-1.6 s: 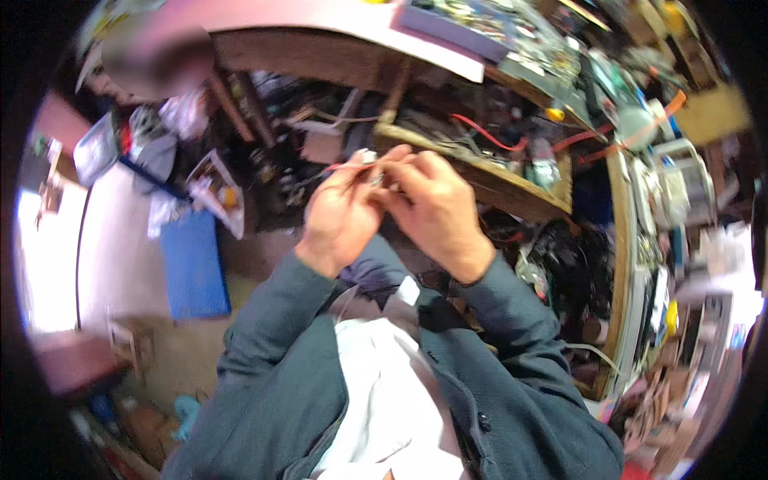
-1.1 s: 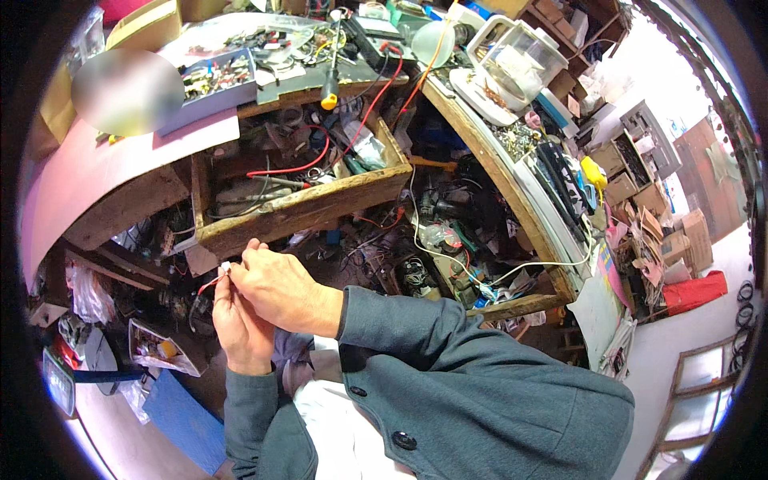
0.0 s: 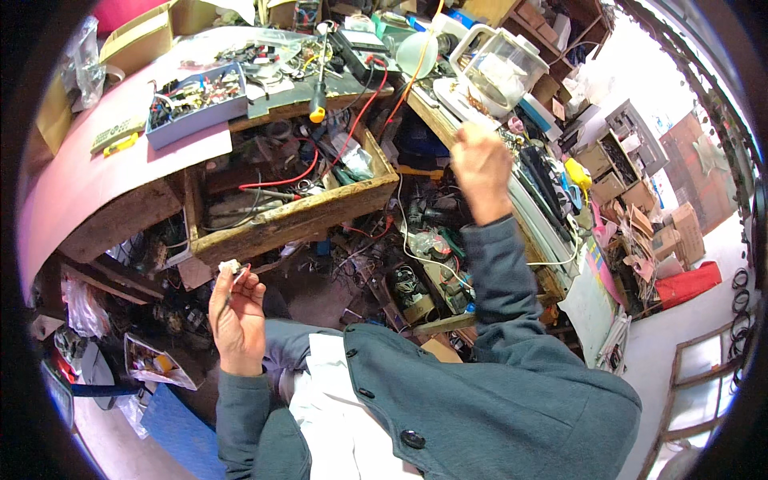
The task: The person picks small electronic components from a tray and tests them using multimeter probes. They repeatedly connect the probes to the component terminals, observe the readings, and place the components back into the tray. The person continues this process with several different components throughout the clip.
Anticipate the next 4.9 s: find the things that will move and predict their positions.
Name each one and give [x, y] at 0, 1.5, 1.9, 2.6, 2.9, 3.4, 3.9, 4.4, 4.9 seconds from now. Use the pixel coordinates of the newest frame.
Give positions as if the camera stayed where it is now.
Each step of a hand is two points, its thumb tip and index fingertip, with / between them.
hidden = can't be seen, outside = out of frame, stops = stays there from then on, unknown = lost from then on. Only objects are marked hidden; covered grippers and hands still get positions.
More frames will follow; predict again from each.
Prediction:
small white switch component: [230, 266] [251, 288] [254, 309] hidden hidden hidden hidden hidden hidden
short red wire: [223, 307] [290, 308] [306, 347] [319, 359] [325, 358] [329, 369] [344, 382] [319, 368] [243, 322]
left hand: [223, 273]/[234, 264] [261, 293]/[252, 281] [264, 311]/[256, 298] [280, 338]/[271, 320] [284, 346]/[278, 334] [289, 353]/[282, 349] [302, 368]/[293, 363] [283, 355]/[275, 342] [249, 346]/[245, 337]
right hand: [461, 140]/[459, 140] [278, 276]/[274, 267] [282, 308]/[280, 298] [292, 330]/[294, 318] [296, 335]/[301, 326] [294, 343]/[303, 336] [307, 352]/[320, 348] [289, 345]/[298, 339] [242, 142]/[257, 148]

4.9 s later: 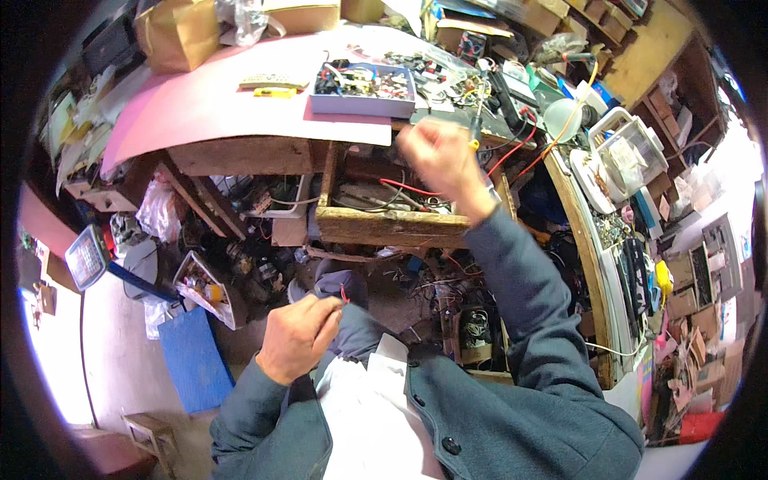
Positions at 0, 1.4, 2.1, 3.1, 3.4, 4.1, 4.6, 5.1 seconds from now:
small white switch component: hidden [295, 276] [307, 269] hidden hidden [304, 281] stops
short red wire: [343, 293] [292, 246] [297, 239] [332, 240] [329, 249] [314, 251] [311, 253] [304, 253]
metal needle-nose pliers: hidden [467, 137] [357, 287] [359, 291] [362, 296] [351, 304] [351, 303] [344, 305]
left hand: [337, 315]/[338, 306] [279, 267]/[311, 265] [307, 278]/[315, 267] [321, 281]/[314, 267] [317, 286]/[312, 269] [310, 285]/[315, 269] [313, 290]/[312, 272] [313, 289]/[307, 274]
right hand: [408, 143]/[418, 153] [514, 143]/[482, 136] [372, 315]/[379, 309] [363, 318]/[376, 317] [363, 322]/[375, 320] [356, 327]/[370, 324] [358, 325]/[373, 321] [351, 329]/[362, 326]

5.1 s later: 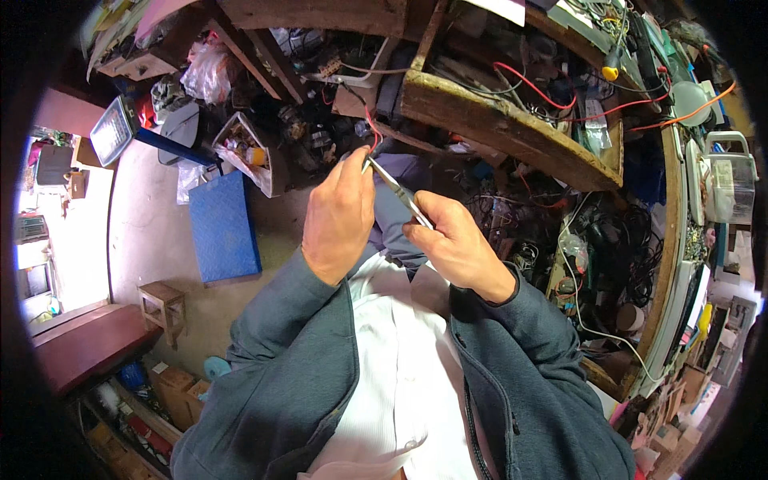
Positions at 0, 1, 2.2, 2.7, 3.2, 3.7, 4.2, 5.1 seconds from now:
small white switch component: [366, 162] [365, 164] [361, 179] [359, 180] [361, 178] [359, 175] [349, 176] [356, 173]
short red wire: [371, 122] [376, 128] [384, 126] [379, 123] [399, 123] [380, 105] [391, 129] [373, 114]
metal needle-nose pliers: [407, 199] [405, 193] [411, 204] [407, 207] [414, 206] [397, 212] [407, 208] [393, 213]
left hand: [372, 171]/[368, 149] [365, 175]/[366, 158] [366, 187]/[375, 165] [365, 187]/[370, 164] [370, 189]/[368, 173] [367, 183]/[362, 174] [359, 189]/[358, 170] [365, 183]/[355, 168]
right hand: [408, 232]/[423, 230] [406, 220]/[414, 220] [416, 240]/[421, 236] [408, 240]/[420, 241] [414, 241]/[427, 241] [389, 247]/[406, 250] [411, 240]/[425, 233] [383, 252]/[405, 252]

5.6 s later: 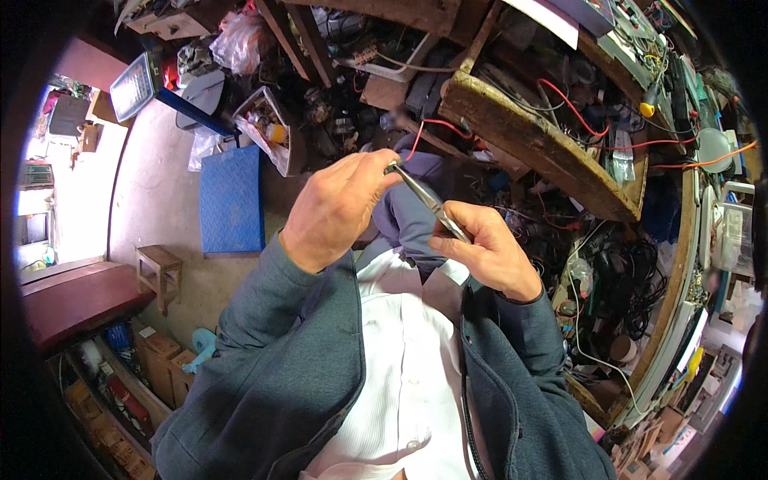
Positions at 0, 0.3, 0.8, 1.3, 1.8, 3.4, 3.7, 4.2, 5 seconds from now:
small white switch component: [390, 168] [394, 169] [409, 176] [381, 180] [365, 148] [362, 174] [377, 176] [426, 130] [429, 139]
short red wire: [426, 121] [430, 118] [428, 121] [485, 47] hidden hidden hidden hidden hidden
metal needle-nose pliers: [437, 209] [440, 210] [442, 201] [506, 175] [687, 44] hidden hidden hidden hidden
pair of red and black multimeter probes: hidden hidden hidden [560, 99] [560, 99] [548, 101] [530, 106] [526, 85] [612, 158]
left hand: [393, 182]/[392, 158] [395, 180]/[398, 159] [409, 204]/[410, 182] [383, 183]/[392, 175] [379, 154]/[384, 130] [365, 176]/[370, 173] [378, 180]/[384, 175] [414, 129]/[424, 120] [424, 147]/[429, 128]
right hand: [434, 245]/[443, 243] [436, 247]/[451, 247] [433, 227]/[451, 241] [494, 228]/[510, 227] [686, 70]/[691, 73] [581, 110]/[589, 105] [545, 119]/[550, 114] [512, 95]/[518, 81] [624, 120]/[609, 128]

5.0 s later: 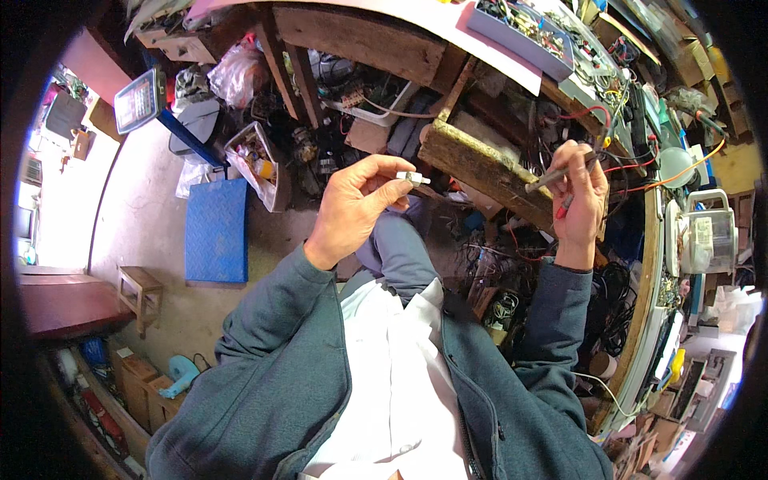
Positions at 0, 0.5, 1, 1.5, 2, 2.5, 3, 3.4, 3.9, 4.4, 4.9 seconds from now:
small white switch component: [410, 178] [400, 170] [400, 179] [404, 185] [412, 191] [414, 192] [418, 194] [412, 196] [406, 199] [404, 201] [416, 199]
pair of red and black multimeter probes: [562, 184] [541, 142] [537, 163] [493, 191] [478, 194] [479, 195] [478, 197] [476, 202] [458, 202] [457, 204] [481, 208]
left hand: [407, 185]/[411, 168] [386, 165]/[402, 163] [389, 174]/[402, 165] [396, 180]/[409, 170] [401, 185]/[415, 175] [403, 186]/[417, 177] [404, 180]/[420, 179] [400, 181]/[413, 182] [394, 184]/[403, 187] [393, 187]/[404, 185] [405, 186]/[416, 184]
right hand: [576, 152]/[564, 160] [543, 118]/[540, 123] [522, 153]/[520, 148] [495, 175]/[485, 169] [485, 176]/[479, 177] [487, 176]/[479, 181] [487, 177]/[480, 182] [473, 182]/[469, 187] [462, 186]/[458, 192] [458, 189]/[455, 193] [475, 188]/[471, 195]

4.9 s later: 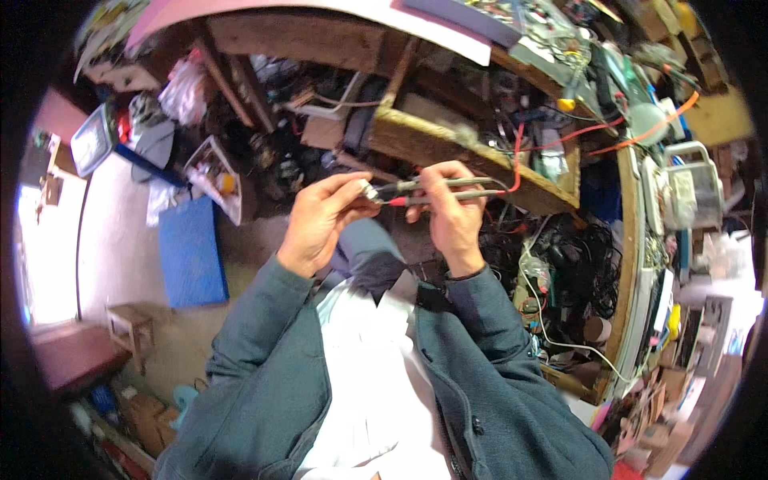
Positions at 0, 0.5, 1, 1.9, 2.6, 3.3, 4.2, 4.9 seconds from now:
small white switch component: [370, 192] [368, 193] [366, 193] [357, 197] stops
pair of red and black multimeter probes: [438, 191] [433, 187] [432, 189] [419, 192] stops
left hand: [355, 181]/[367, 176] [355, 180]/[365, 177] [355, 182]/[365, 178] [345, 185]/[354, 181] stops
right hand: [427, 170]/[425, 178] [431, 169]/[427, 173] [427, 171]/[424, 175] [404, 180]/[403, 184] stops

